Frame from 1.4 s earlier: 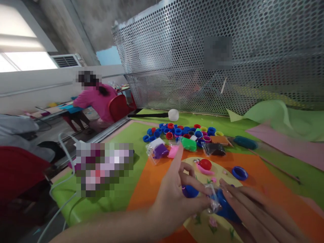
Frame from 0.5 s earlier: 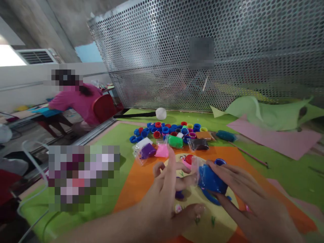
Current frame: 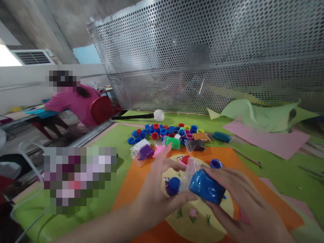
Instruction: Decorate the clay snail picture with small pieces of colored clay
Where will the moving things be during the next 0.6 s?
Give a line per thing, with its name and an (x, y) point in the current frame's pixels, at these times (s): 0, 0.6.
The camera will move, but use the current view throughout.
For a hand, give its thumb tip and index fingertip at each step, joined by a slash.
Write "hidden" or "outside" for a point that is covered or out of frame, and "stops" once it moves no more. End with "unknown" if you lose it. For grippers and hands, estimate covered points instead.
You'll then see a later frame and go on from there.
bag of blue clay: (206, 186) (212, 219)
left hand: (194, 197)/(183, 173) (197, 215)/(195, 169)
right hand: (212, 191)/(206, 170) (210, 192)/(204, 200)

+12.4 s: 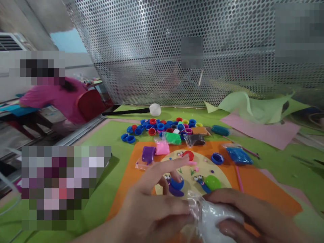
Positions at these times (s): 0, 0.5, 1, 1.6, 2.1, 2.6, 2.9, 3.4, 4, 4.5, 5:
bag of white clay: (217, 219) (213, 220) (214, 220) (215, 211) (213, 223) (214, 228) (214, 227) (212, 209) (214, 194) (216, 183) (212, 196)
small piece of white clay: hidden hidden hidden (178, 188) hidden hidden hidden (165, 181) (180, 185) (177, 182) hidden
left hand: (195, 213)/(193, 215) (193, 211)/(196, 216) (190, 213)/(194, 223) (182, 198)/(178, 188) (193, 216)/(188, 214) (192, 214)/(199, 222) outside (177, 191)/(165, 185) (182, 187)/(189, 178) (180, 184)/(177, 195) (181, 188)/(189, 186)

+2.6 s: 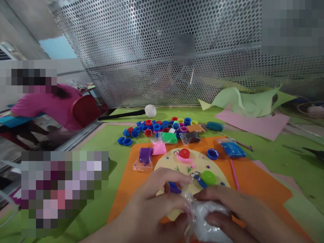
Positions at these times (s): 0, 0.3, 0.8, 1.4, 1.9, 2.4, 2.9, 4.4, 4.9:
bag of white clay: (208, 220) (204, 221) (204, 205) (208, 190) (210, 179) (205, 194) (214, 194) (218, 209) (220, 206)
small piece of white clay: hidden hidden (159, 180) (174, 182) (172, 180) hidden hidden hidden (177, 198)
left hand: (186, 209)/(193, 216) outside/(178, 238) (170, 188)/(159, 183) (176, 185)/(182, 175) (174, 182)/(172, 193) (176, 185)/(184, 183) (178, 187)/(182, 193) (177, 194)/(186, 205) (183, 192)/(186, 203)
right hand: (209, 209)/(196, 206) (212, 206)/(201, 202) (212, 193)/(203, 188) (214, 178)/(203, 176) (211, 172)/(202, 169) (208, 185)/(199, 179) (206, 186)/(198, 183) (205, 206)/(196, 202) (207, 202)/(194, 193)

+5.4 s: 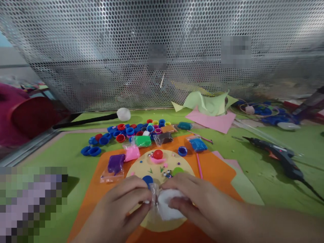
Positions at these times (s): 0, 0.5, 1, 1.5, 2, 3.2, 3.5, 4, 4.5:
bag of white clay: (169, 204) (190, 163) (204, 143) (204, 149) hidden (204, 157) stops
small piece of white clay: (146, 201) (138, 176) (153, 191) (155, 191) (153, 200) (166, 216) (169, 214) (172, 211) (181, 184)
left hand: (146, 197)/(152, 205) (128, 177)/(130, 177) (148, 193)/(152, 192) (151, 198)/(157, 192) (157, 207)/(155, 205) (166, 222)/(168, 197) (159, 228)/(172, 209) (161, 214)/(167, 200) (146, 197)/(150, 173)
right hand: (172, 200)/(161, 196) (193, 162)/(184, 161) (201, 139)/(202, 140) (204, 140)/(210, 151) unknown

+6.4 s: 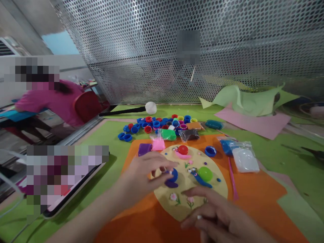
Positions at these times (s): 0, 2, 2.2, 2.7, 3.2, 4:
small piece of white clay: (199, 217) hidden (196, 213) (202, 208) (200, 207) (196, 206)
left hand: (169, 173)/(176, 168) (178, 190)/(188, 193) (180, 195)/(194, 196) (184, 198)/(198, 187) (186, 199)/(197, 194) (191, 203)/(201, 193)

